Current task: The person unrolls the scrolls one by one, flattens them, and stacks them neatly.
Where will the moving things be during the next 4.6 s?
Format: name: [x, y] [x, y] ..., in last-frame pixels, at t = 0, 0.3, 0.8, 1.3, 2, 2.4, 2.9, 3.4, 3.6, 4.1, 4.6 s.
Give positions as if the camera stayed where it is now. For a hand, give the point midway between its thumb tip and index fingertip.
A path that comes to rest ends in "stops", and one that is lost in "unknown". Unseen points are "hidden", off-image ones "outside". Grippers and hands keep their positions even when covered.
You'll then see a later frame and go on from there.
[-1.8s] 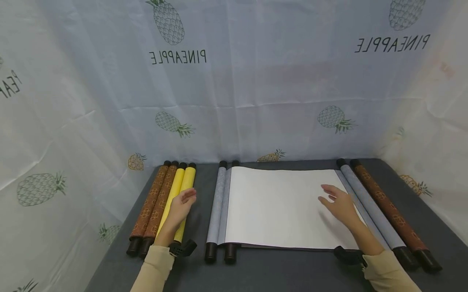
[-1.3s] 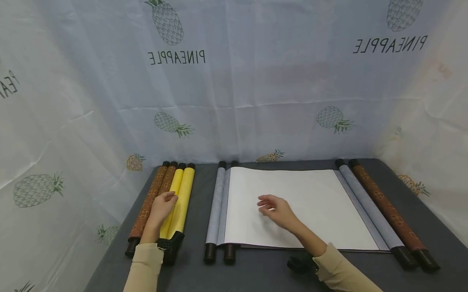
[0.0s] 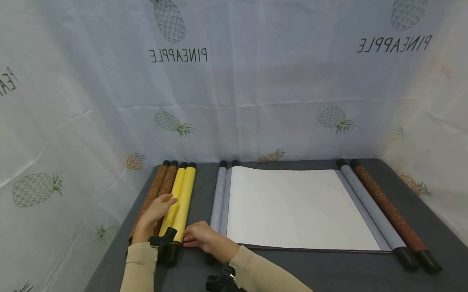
yellow scroll with black end caps: [178, 204] [178, 204] [180, 205] [186, 203] [196, 189] [210, 171] [238, 153] [249, 148] [248, 147] [250, 148] [259, 149]
left hand: [171, 199] [171, 199] [167, 205] [175, 210] [187, 200] [201, 185] [231, 169] [247, 165] [247, 165] [249, 167] [257, 171]
right hand: [179, 238] [179, 237] [178, 236] [183, 234] [205, 221] [223, 208] [249, 192] [259, 194] [257, 202] [254, 201] [261, 190]

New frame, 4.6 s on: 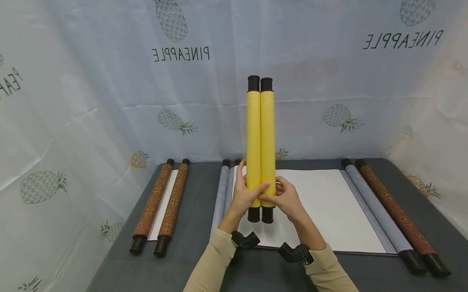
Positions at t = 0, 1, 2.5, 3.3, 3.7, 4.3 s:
left hand: [259, 171] [254, 171] [252, 173] [249, 172] [242, 169] [245, 169]
right hand: [263, 190] [267, 183] [276, 181] [283, 178] [291, 170] [289, 171]

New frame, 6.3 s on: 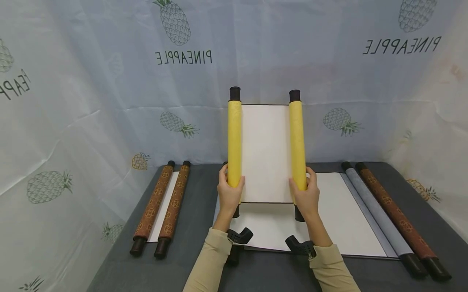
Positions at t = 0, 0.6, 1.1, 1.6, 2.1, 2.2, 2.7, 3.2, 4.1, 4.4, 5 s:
left hand: [236, 171] [237, 171] [232, 168] [233, 168] [230, 170] [230, 170] [228, 170] [225, 170] [225, 172] [223, 173] [222, 174]
right hand: [299, 174] [303, 173] [307, 170] [302, 171] [309, 170] [309, 170] [309, 170] [312, 174] stops

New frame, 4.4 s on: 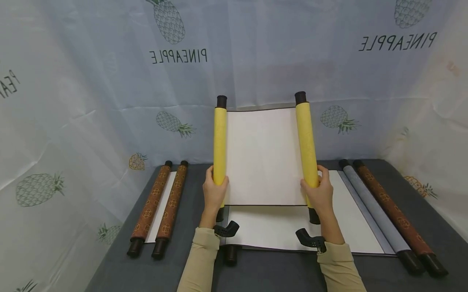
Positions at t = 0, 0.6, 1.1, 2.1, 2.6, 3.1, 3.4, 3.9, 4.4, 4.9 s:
yellow scroll with black end caps: [264, 157] [263, 159] [263, 160] [263, 165] [263, 164] [263, 162] [263, 163] [261, 163] [259, 165] [263, 167]
left hand: [220, 172] [219, 173] [214, 170] [219, 177] [212, 172] [208, 170] [207, 170] [204, 169] stops
right hand: [311, 174] [312, 173] [319, 175] [316, 178] [320, 171] [326, 168] [325, 168] [326, 168] [323, 170] [331, 172]

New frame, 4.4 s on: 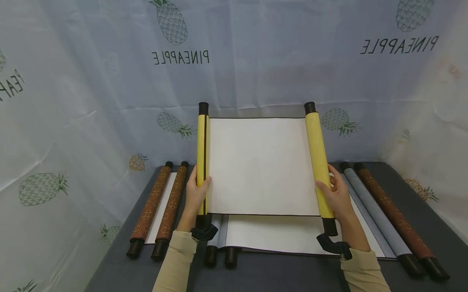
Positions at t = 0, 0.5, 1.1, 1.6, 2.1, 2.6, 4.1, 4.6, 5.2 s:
yellow scroll with black end caps: [260, 166] [264, 168] [268, 168] [268, 168] [269, 168] [271, 168] [265, 166] stops
left hand: [202, 171] [204, 173] [211, 174] [208, 174] [207, 174] [207, 172] [196, 167] stops
right hand: [324, 172] [333, 174] [330, 176] [333, 176] [337, 175] [340, 174] [338, 174] [338, 174] [340, 170]

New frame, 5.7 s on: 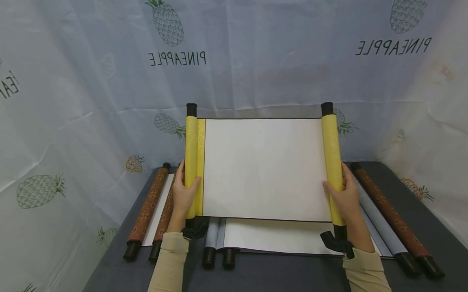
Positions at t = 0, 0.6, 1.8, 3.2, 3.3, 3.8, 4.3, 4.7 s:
right hand: [336, 172] [337, 173] [341, 175] [347, 172] [348, 172] [349, 173] [354, 173] [354, 173]

